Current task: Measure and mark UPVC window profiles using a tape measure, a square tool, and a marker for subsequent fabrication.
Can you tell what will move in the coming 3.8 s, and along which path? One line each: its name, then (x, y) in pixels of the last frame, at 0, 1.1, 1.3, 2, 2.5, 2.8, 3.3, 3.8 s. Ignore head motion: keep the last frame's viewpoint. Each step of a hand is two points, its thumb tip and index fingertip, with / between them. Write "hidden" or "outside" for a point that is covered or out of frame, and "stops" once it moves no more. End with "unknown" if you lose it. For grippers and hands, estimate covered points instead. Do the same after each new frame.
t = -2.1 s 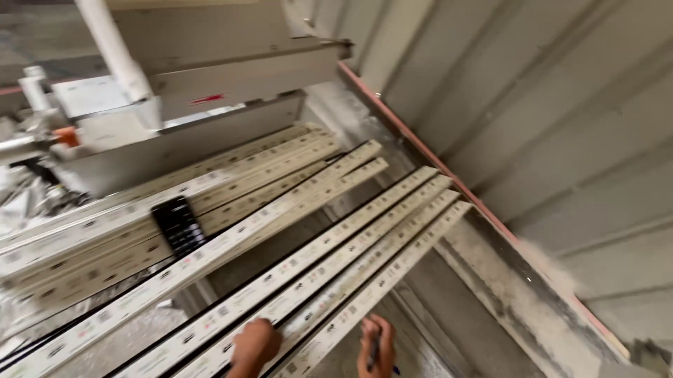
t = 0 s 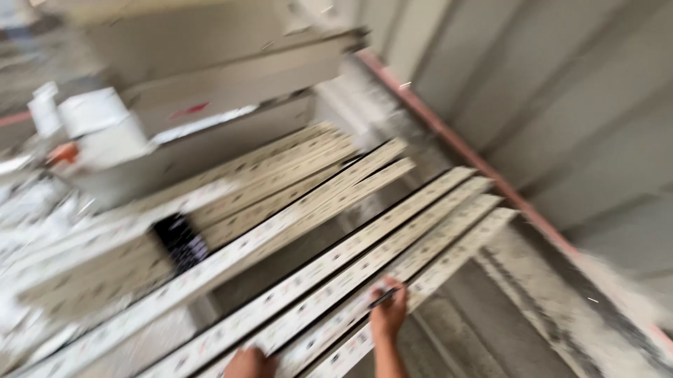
black marker pen: (383, 297) (383, 271) (385, 270) (387, 272) stops
tape measure: (282, 357) (292, 342) (292, 345) stops
right hand: (375, 291)/(388, 281) (359, 283)/(359, 281) (362, 283)/(362, 282) stops

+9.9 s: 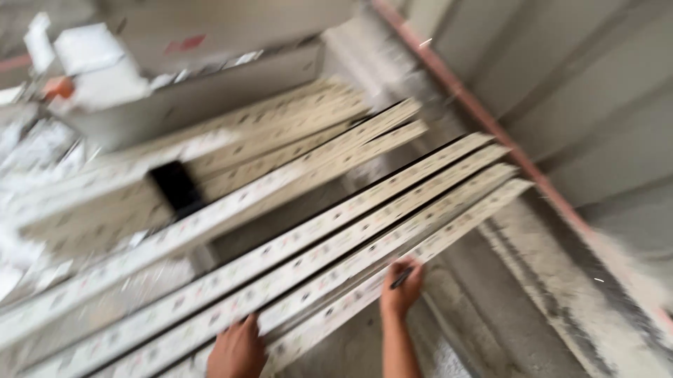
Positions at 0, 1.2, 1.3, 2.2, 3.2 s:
right hand: (392, 259)/(401, 262) (377, 273)/(379, 271) (374, 275)/(376, 273) (371, 281)/(371, 278) (371, 280)/(370, 277)

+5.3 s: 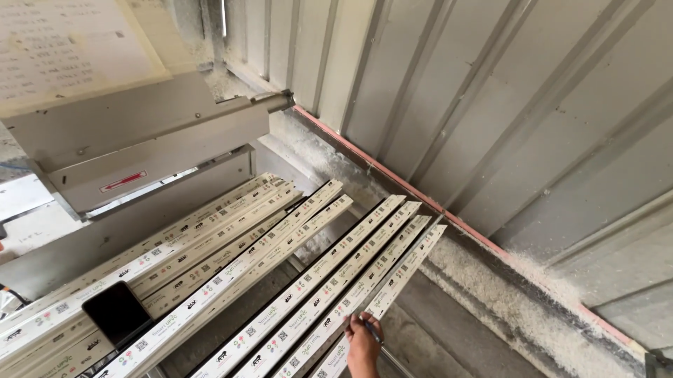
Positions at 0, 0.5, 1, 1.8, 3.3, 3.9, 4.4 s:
black marker pen: (371, 331) (376, 337) (376, 348) (358, 343) (353, 353) (354, 352) (354, 347)
right hand: (355, 317)/(359, 315) (359, 320)/(362, 322) (364, 334)/(372, 337) (335, 353)/(332, 349) (334, 367)/(334, 366) stops

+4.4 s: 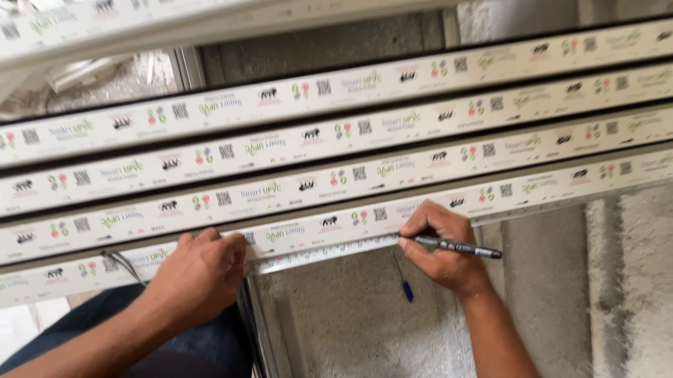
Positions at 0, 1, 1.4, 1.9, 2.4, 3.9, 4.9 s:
black marker pen: (452, 246) outside (162, 366) outside hidden (359, 123) (370, 114)
tape measure: (261, 267) (81, 263) (67, 179) hidden hidden outside hidden
metal try square: hidden hidden hidden hidden outside (305, 105) (316, 92)
left hand: (241, 270)/(238, 266) (123, 266)/(97, 241) (92, 193)/(78, 161) unknown
right hand: (403, 240)/(410, 238) (465, 325)/(483, 325) (141, 322)/(147, 287) outside outside (312, 116)/(344, 74) (327, 111)/(353, 77)

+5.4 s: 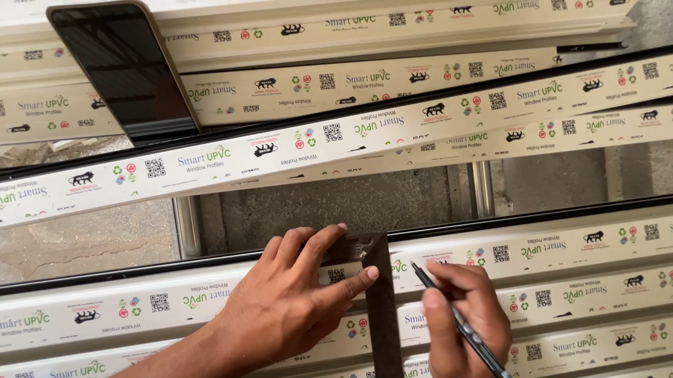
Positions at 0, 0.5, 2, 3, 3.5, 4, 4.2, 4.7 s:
black marker pen: (461, 321) (448, 315) (450, 321) (432, 335) (458, 295) (437, 291) (432, 287) (438, 275)
metal try square: (381, 294) (381, 292) (377, 297) (372, 300) (356, 299) (357, 304) (363, 291) (360, 282)
white UPVC profile with black gasket: (347, 275) (347, 275) (347, 275) (347, 275) (347, 275) (326, 263) (325, 259) (320, 247)
left hand: (342, 308)/(373, 271) (343, 310)/(376, 273) (342, 310)/(369, 278) (337, 309)/(364, 278) (314, 304)/(350, 266) (285, 316)/(307, 208) (277, 311)/(307, 212) (275, 297)/(306, 205)
right hand: (438, 296)/(433, 277) (411, 289)/(419, 283) (415, 296)/(422, 295) (409, 315)/(413, 315) (425, 279)/(441, 246) (415, 287)/(420, 238) (416, 291)/(416, 237) (407, 284)/(415, 220)

